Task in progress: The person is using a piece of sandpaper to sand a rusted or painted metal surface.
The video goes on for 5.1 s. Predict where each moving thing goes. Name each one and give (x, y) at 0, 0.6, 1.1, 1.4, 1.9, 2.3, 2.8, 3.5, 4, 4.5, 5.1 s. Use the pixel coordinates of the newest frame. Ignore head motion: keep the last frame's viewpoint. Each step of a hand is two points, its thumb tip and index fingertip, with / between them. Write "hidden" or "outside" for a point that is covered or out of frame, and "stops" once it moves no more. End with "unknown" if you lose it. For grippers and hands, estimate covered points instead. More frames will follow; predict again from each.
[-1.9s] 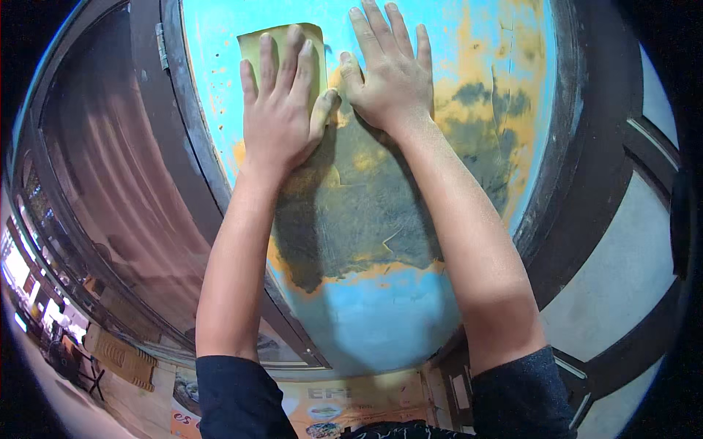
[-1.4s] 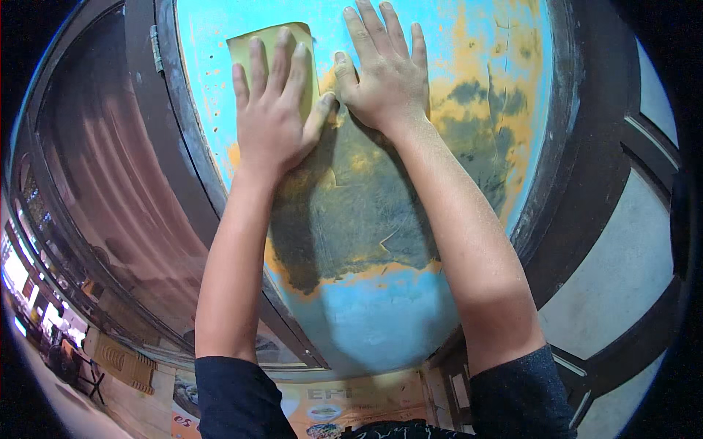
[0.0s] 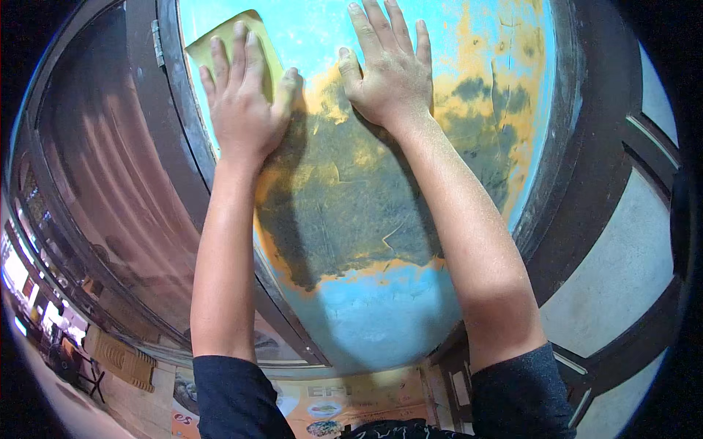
yellow-green sandpaper sheet: (235, 61) (254, 61) (234, 62) (286, 60) (258, 59) (278, 47) (289, 49) (306, 44) (307, 47) (308, 51) (261, 53)
left hand: (294, 70)/(261, 31) (319, 76)/(274, 36) (294, 63)/(243, 32) (333, 87)/(308, 38) (317, 78)/(272, 36) (318, 51)/(299, 8) (325, 59)/(319, 19) (341, 54)/(336, 15) unknown
right hand: (348, 51)/(361, 4) (348, 50)/(363, 5) (349, 51)/(362, 2) (350, 51)/(364, 5) (350, 52)/(363, 4) (349, 52)/(364, 5) (350, 51)/(362, 6) (364, 41)/(372, 4) unknown

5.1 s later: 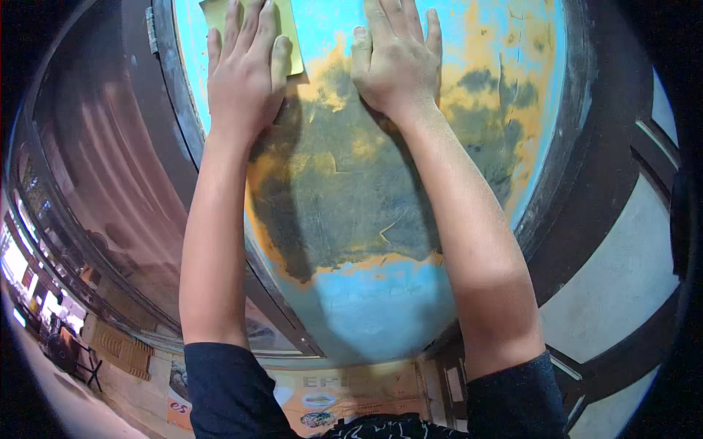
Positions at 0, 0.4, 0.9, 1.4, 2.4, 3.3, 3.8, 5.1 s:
yellow-green sandpaper sheet: (254, 37) (244, 73) (232, 86) (237, 104) (237, 69) (228, 25) (235, 40) (227, 50)
left hand: (283, 43)/(277, 4) (283, 87)/(265, 43) (284, 92)/(257, 51) (285, 114)/(256, 72) (288, 81)/(258, 40) (280, 15)/outside (303, 45)/(268, 4) (284, 60)/(255, 20)

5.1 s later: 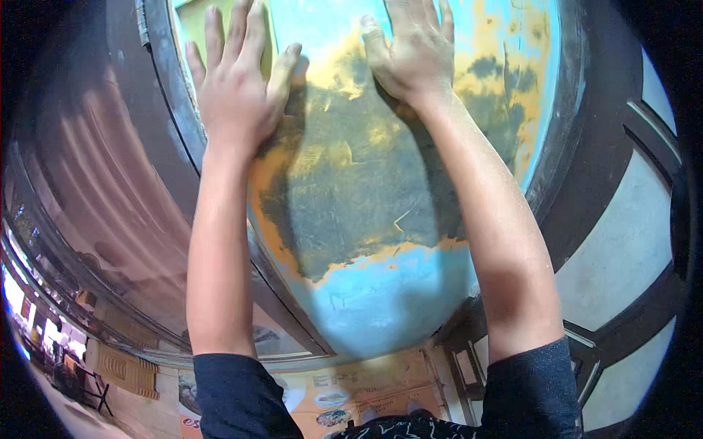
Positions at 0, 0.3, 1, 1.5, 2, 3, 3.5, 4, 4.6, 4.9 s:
yellow-green sandpaper sheet: (226, 40) (244, 38) (295, 5) (319, 10) (333, 7) (383, 23) (405, 26) (415, 33) (425, 30) (424, 18)
left hand: (289, 49)/(256, 8) (306, 51)/(279, 7) (340, 11)/outside (368, 20)/outside (384, 20)/outside (422, 45)/(416, 3) (442, 45)/(434, 5) (450, 53)/(447, 15) (458, 55)/(458, 17) (456, 37)/outside
right hand: (368, 20)/outside (360, 22)/outside outside outside (425, 18)/outside (439, 25)/outside (463, 16)/outside (466, 23)/outside (471, 31)/outside (472, 31)/outside

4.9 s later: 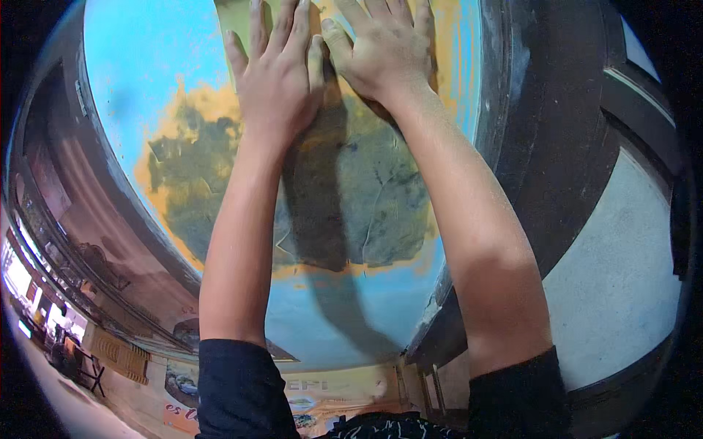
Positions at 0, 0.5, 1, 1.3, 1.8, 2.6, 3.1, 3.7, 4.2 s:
yellow-green sandpaper sheet: (267, 35) (266, 28) (260, 36) (252, 61) (251, 57) (225, 47) (185, 65) (165, 78) (145, 80)
left hand: (311, 41)/outside (296, 43)/outside (298, 39)/outside (289, 77)/(287, 31) (291, 71)/(289, 25) (256, 55)/(247, 9) (222, 63)/(212, 24) (193, 85)/(183, 49) (173, 81)/(161, 49)
right hand: (331, 26)/outside (326, 25)/outside (327, 23)/outside (330, 23)/outside (328, 24)/outside (294, 33)/outside (263, 36)/outside unknown

